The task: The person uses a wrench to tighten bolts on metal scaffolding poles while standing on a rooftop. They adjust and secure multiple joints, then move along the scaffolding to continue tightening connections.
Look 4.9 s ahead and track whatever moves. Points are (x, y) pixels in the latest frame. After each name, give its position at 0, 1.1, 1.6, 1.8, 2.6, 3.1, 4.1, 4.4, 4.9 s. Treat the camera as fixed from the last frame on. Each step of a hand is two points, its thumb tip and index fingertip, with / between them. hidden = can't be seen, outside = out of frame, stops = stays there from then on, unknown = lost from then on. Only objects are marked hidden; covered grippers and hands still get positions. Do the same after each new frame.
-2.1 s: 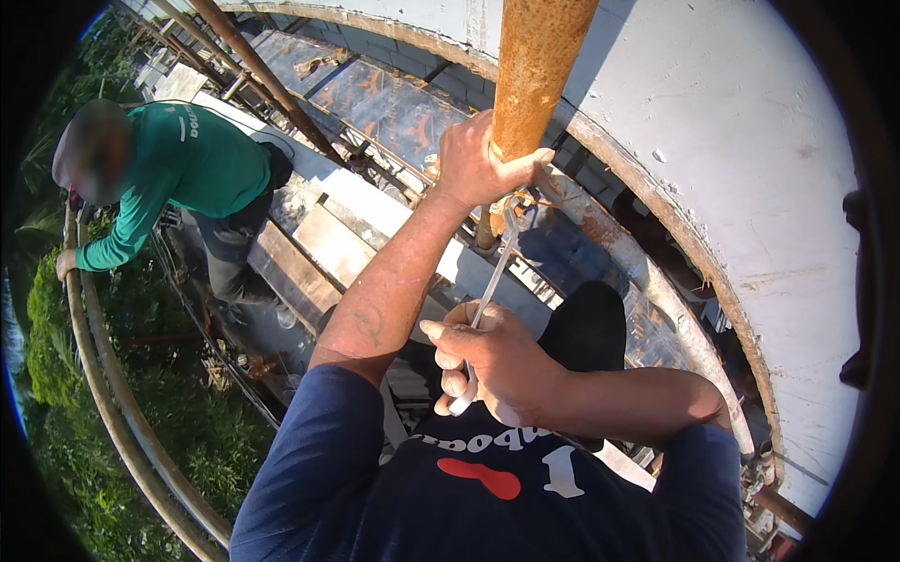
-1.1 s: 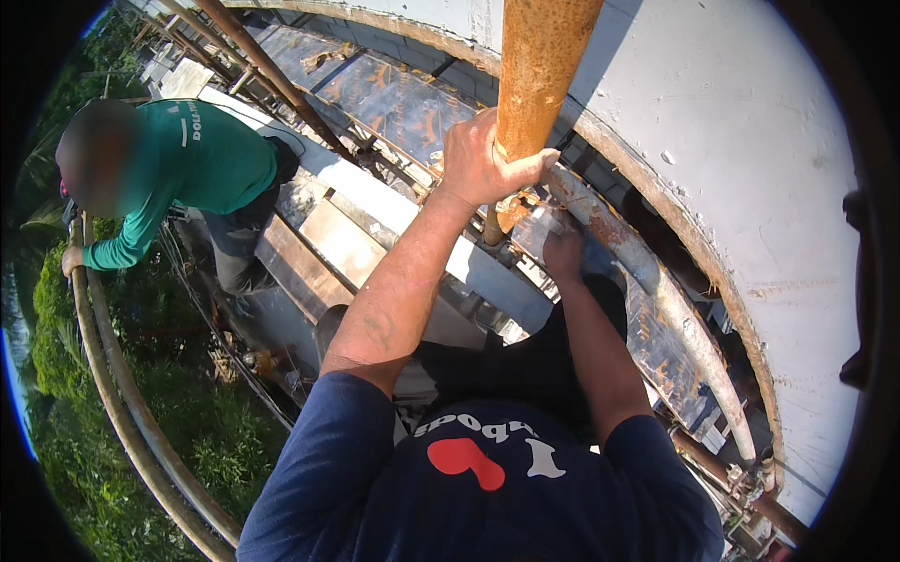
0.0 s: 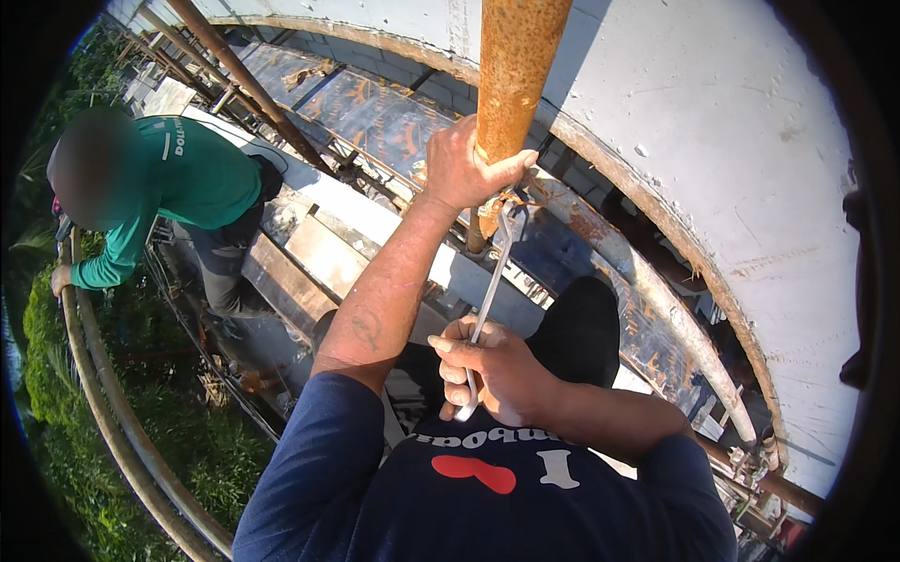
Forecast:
silver ring wrench: (487, 302) (541, 223) (563, 170) (518, 151) (517, 157) stops
metal scaffold clamp: (501, 205) (501, 205) (501, 205) (501, 205) (479, 175) (490, 176) (483, 178) stops
left hand: (534, 159)/(509, 129) (539, 161)/(508, 128) (531, 164)/(502, 125) (493, 166)/(471, 115) (459, 150)/(450, 148) stops
right hand: (440, 342)/(452, 352) (549, 221)/(553, 213) (509, 210)/(505, 206) (494, 208)/(500, 203) (495, 208)/(488, 214) (496, 203)/(488, 213) (491, 205)/(487, 208) (492, 204)/(489, 204) (494, 200)/(491, 199)

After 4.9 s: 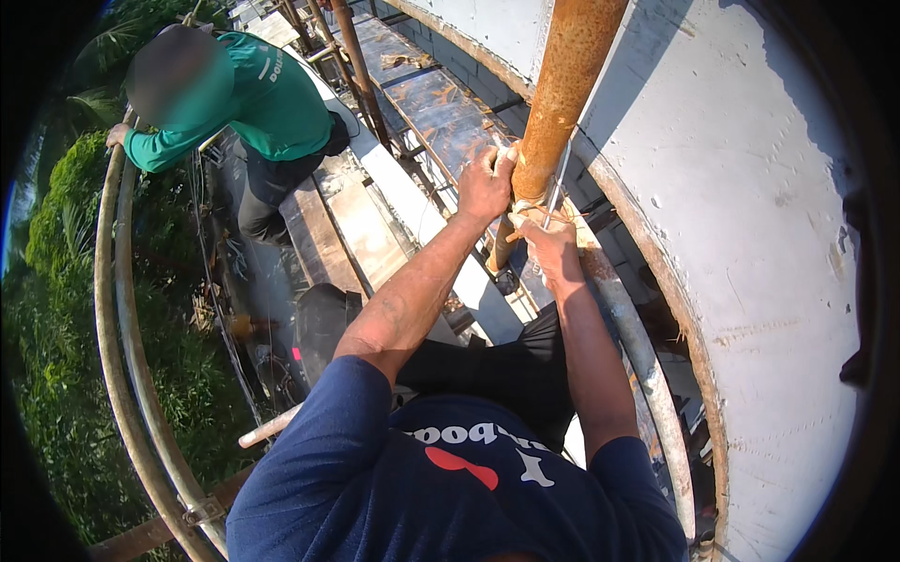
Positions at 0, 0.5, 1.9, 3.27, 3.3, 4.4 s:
silver ring wrench: (557, 190) (559, 189) (581, 274) (649, 254) (649, 254) (657, 259)
metal scaffold clamp: (512, 173) (513, 171) (512, 172) (463, 192) (453, 192) (188, 210)
left hand: (508, 156)/(503, 159) (513, 155)/(504, 159) (512, 153)/(499, 163) (436, 175)/(428, 186) (426, 180)/(420, 192) (182, 231)/(181, 223)
right hand: (523, 214)/(522, 215) (523, 215)/(519, 218) (545, 284)/(536, 286) (618, 280)/(615, 279) stops

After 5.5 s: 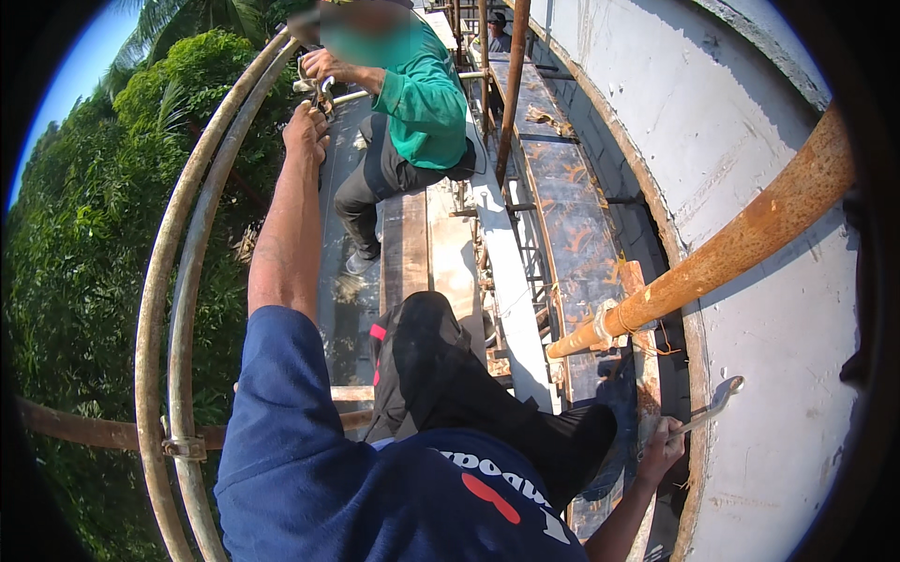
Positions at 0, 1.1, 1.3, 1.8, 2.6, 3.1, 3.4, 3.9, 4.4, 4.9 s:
silver ring wrench: (702, 417) (687, 412) (686, 397) (690, 376) (567, 536) hidden hidden hidden hidden outside
left hand: (307, 102)/(317, 110) (735, 288)/(722, 241) (725, 265)/(717, 225) (714, 236)/(703, 231) (718, 232)/(704, 234) (721, 243)/(715, 234) (723, 242)/(725, 234) (733, 266)/(728, 234) (737, 279)/(730, 244) (737, 282)/(729, 238)
right hand: (663, 422)/(657, 427) (652, 418)/(649, 418) (649, 416)/(646, 413) (651, 408)/(651, 404) (534, 539)/(532, 542) (464, 526)/(460, 521) (459, 540)/(455, 536) (455, 561)/(452, 557) outside outside

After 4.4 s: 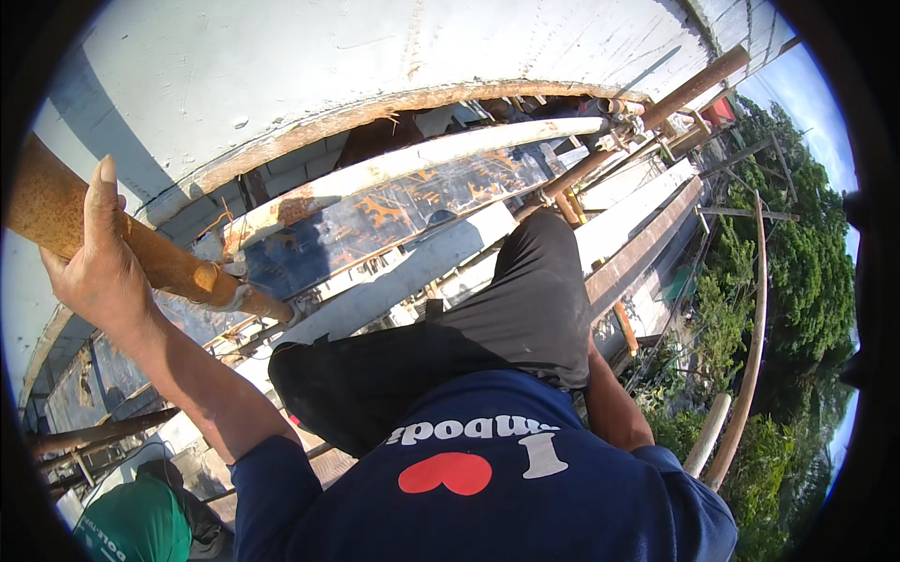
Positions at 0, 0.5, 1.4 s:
silver ring wrench: hidden (595, 272) (502, 263)
right hand: (557, 309)/(553, 313) (593, 274)/(586, 276) (513, 275)/(497, 275)

